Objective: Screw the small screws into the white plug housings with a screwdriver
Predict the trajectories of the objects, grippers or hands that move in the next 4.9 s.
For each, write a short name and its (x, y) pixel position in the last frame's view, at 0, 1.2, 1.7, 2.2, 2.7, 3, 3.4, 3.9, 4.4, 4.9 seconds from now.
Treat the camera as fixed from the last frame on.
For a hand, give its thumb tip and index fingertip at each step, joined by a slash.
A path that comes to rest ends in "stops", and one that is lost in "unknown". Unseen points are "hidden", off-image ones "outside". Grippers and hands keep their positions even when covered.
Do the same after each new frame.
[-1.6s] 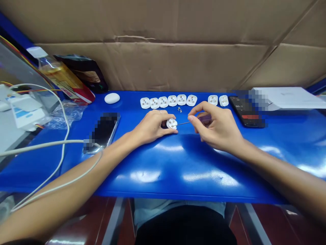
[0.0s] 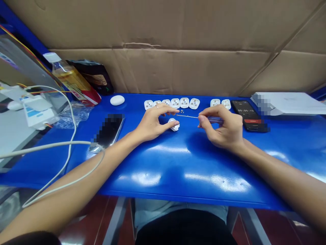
left hand: (180, 122)/(180, 114) (179, 124)/(176, 125) (179, 131)/(178, 119) (178, 132)/(180, 119) stops
right hand: (201, 117)/(200, 119) (197, 123)/(197, 123) (198, 122)/(198, 122) (197, 124)/(197, 123) (195, 124)/(196, 123) (197, 124)/(196, 117) (198, 122)/(196, 111) stops

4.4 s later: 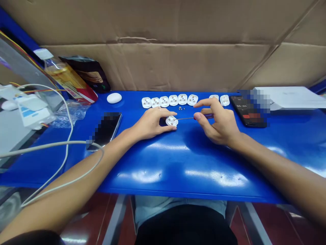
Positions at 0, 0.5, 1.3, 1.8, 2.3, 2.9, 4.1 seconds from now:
right hand: (196, 116)/(194, 107) (195, 115)/(194, 109) (196, 116)/(196, 112) (196, 118)/(195, 110) (195, 116)/(195, 110) (195, 116)/(195, 110) (191, 114)/(194, 117)

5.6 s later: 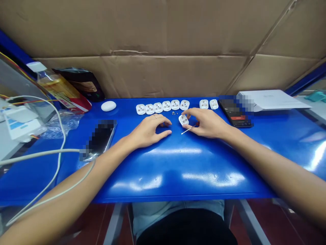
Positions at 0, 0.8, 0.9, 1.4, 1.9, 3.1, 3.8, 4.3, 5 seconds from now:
screwdriver with red and purple handle: (195, 125) (204, 115) (204, 115) (203, 117) (202, 116) (201, 116) (208, 109) (197, 124) (196, 101)
white plug housing: (183, 120) (191, 117) (192, 117) (192, 114) (195, 110) (194, 105) stops
white plug housing: (204, 104) (204, 104) (204, 104) (204, 104) hidden hidden (205, 104) (179, 121) (174, 124)
left hand: (171, 132)/(171, 126) (171, 133)/(172, 128) (171, 133)/(172, 128) (171, 133)/(172, 128) (171, 133)/(172, 128) (172, 133)/(172, 128) (172, 133)/(173, 128) (171, 132)/(174, 121) (177, 127)/(177, 118)
right hand: (185, 126)/(181, 117) (195, 119)/(187, 113) (195, 118)/(188, 113) (195, 119)/(190, 110) (196, 116)/(191, 112) (198, 111)/(192, 109) (205, 108)/(204, 101) (187, 125)/(182, 115) (199, 97)/(200, 96)

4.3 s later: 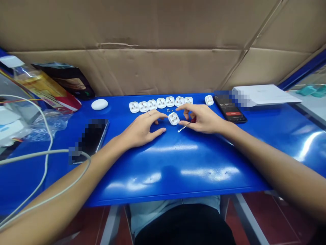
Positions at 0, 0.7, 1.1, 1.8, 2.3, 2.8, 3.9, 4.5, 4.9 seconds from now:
screwdriver with red and purple handle: (192, 121) (190, 97) (188, 101) (188, 101) (187, 100) (183, 105) (183, 114) stops
white plug housing: (174, 118) (168, 121) stops
left hand: (166, 130)/(169, 118) (171, 124)/(171, 115) (166, 125)/(170, 116) (167, 124)/(167, 114) (166, 119)/(162, 112) (163, 116)/(162, 114) (164, 120)/(162, 120) (168, 125)/(166, 116) (169, 125)/(167, 117)
right hand: (181, 122)/(177, 112) (193, 93)/(195, 92) (191, 96)/(192, 97) (190, 97)/(191, 98) (192, 97)/(190, 97) (188, 102)/(186, 101) (180, 115)/(182, 114) (183, 117)/(184, 115) (182, 118)/(183, 117)

